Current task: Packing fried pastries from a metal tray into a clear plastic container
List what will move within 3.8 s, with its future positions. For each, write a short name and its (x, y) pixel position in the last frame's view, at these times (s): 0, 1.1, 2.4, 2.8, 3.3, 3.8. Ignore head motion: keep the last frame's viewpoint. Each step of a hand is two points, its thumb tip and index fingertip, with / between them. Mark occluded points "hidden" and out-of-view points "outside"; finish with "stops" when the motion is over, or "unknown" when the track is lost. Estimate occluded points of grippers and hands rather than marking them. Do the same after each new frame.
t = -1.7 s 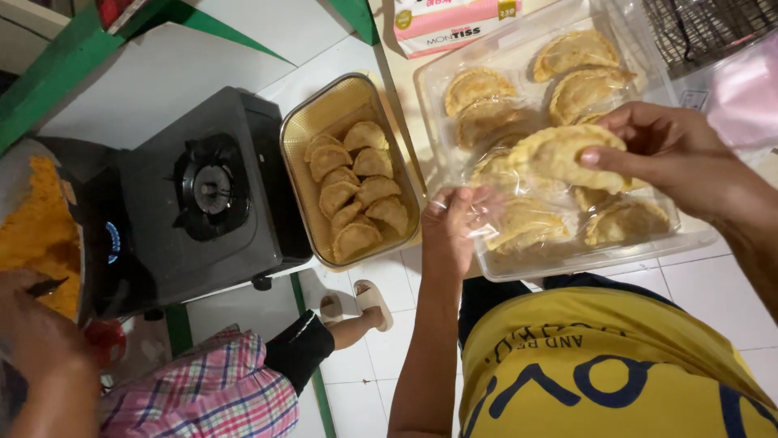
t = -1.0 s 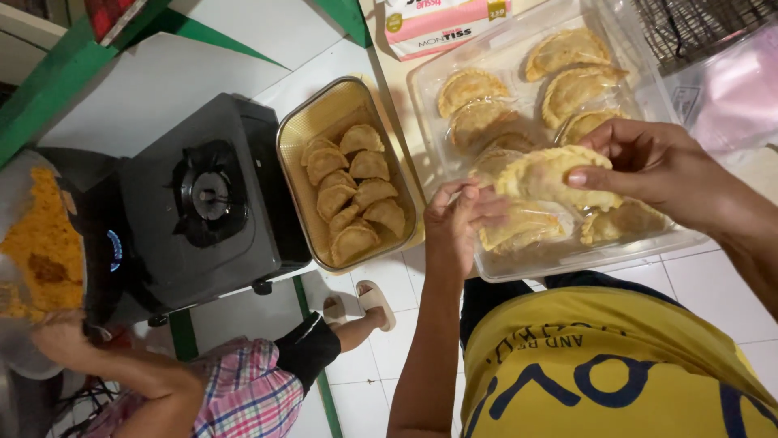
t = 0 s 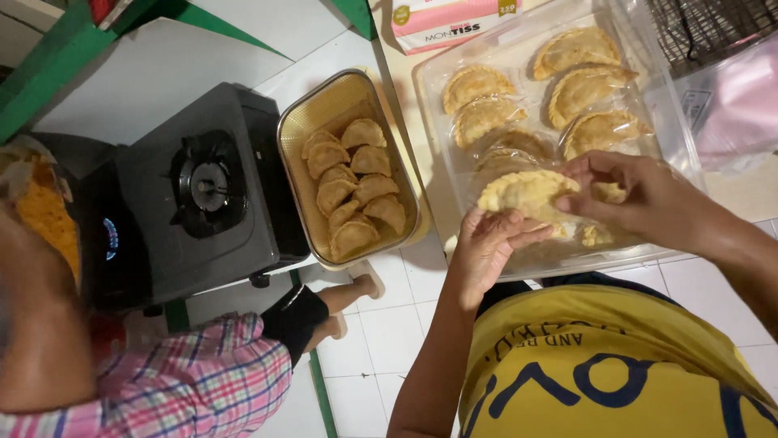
fried crimped pastry: (532, 198) (526, 194) (520, 221) (525, 237) (539, 257) (538, 261)
small clear plastic bag: (520, 204) (521, 196) (520, 221) (522, 230) (536, 250) (535, 255)
left hand: (516, 222)/(509, 208) (521, 221)/(520, 213) (470, 219)/(487, 209) (503, 216)/(502, 223) (514, 229)/(512, 239) (511, 232)/(508, 246)
right hand: (565, 202)/(556, 189) (583, 209)/(564, 183) (551, 198)/(534, 192) (546, 217)/(530, 211) (572, 230)/(548, 224) (565, 249)/(545, 236)

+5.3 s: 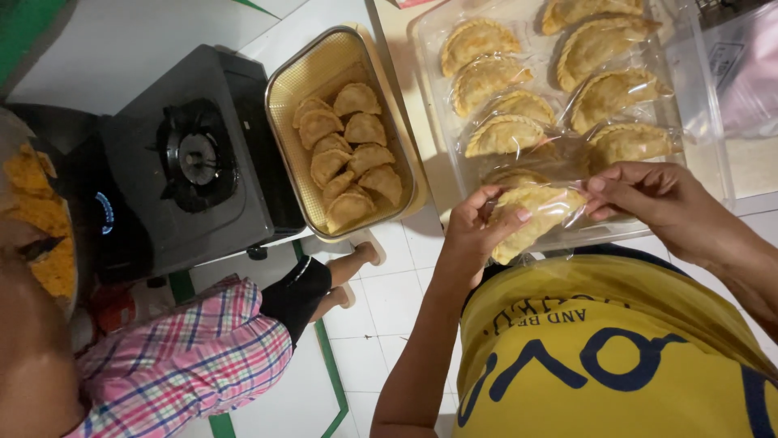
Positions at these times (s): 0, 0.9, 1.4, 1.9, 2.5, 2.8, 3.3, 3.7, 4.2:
fried crimped pastry: (535, 217) (529, 222) (513, 179) (502, 78) (504, 80) (501, 88) (498, 76) (489, 93) (489, 93)
small clear plastic bag: (539, 213) (531, 219) (515, 179) (505, 78) (506, 80) (504, 87) (502, 76) (492, 92) (492, 92)
left hand: (527, 215)/(521, 193) (522, 222)/(520, 203) (507, 176)/(503, 157) (497, 76)/(500, 56) (496, 77)/(478, 79) (493, 91)/(494, 61) (494, 94)/(491, 50) (530, 167)/(533, 138) (560, 215)/(567, 189)
right hand: (597, 189)/(581, 194) (581, 204)/(554, 193) (564, 174)/(544, 165) (543, 82)/(538, 90) (538, 84)/(536, 77) (532, 102)/(536, 79) (566, 96)/(559, 65) (724, 82)/outside outside

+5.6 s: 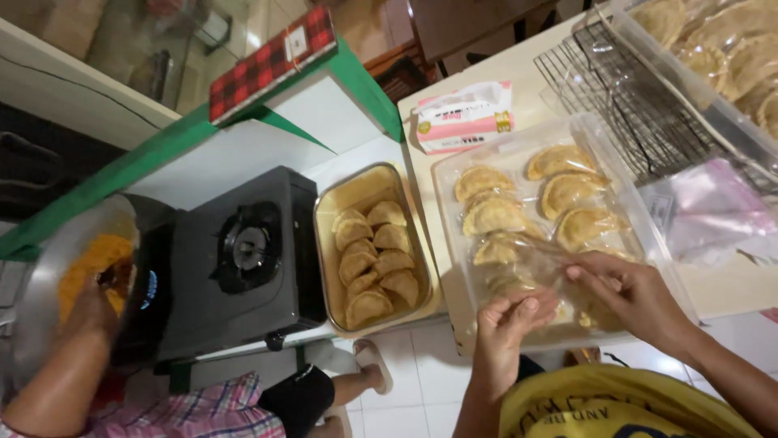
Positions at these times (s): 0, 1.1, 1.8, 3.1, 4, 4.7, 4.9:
small clear plastic bag: (535, 268) (523, 292) (461, 271) (431, 263) (410, 255) (406, 289) (392, 294)
left hand: (534, 302)/(542, 293) (514, 302)/(519, 305) (457, 283)/(464, 288) (389, 269)/(412, 259) (391, 266)/(400, 247) (376, 280)/(389, 281) (357, 291)/(373, 290)

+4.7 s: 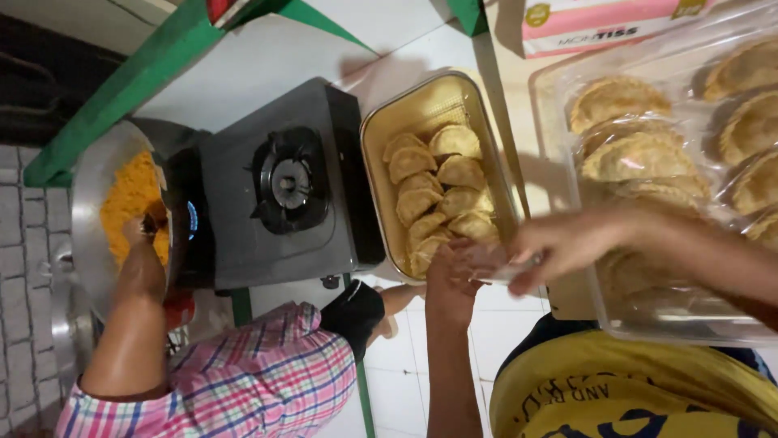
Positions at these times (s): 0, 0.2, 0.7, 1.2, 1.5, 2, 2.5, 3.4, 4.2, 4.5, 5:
small clear plastic bag: (489, 262) (462, 256) (438, 253) (438, 255) (442, 250) (486, 227) (527, 223) (559, 246) (558, 241) (563, 246) (577, 246)
fried crimped pastry: (455, 141) (455, 141) (447, 141) (442, 150) (446, 145) (564, 222) (598, 229) (596, 245) (591, 247) (590, 246) (602, 235)
left hand: (444, 242)/(459, 242) (420, 251)/(438, 249) (400, 244)/(424, 236) (401, 248)/(423, 239) (403, 244)/(425, 240) (451, 210)/(481, 207) (516, 225)/(561, 243) (557, 260)/(575, 255) (541, 245)/(565, 215) (558, 259)/(581, 213) (565, 263)/(562, 231)
right hand: (509, 290)/(535, 274) (474, 172)/(481, 169) (457, 148)/(455, 131) (459, 147)/(447, 132) (453, 159)/(458, 143) (583, 226)/(562, 191) (608, 236)/(597, 199) (627, 252)/(635, 248) (654, 248)/(631, 255) (642, 264)/(623, 248) (650, 261)/(643, 251)

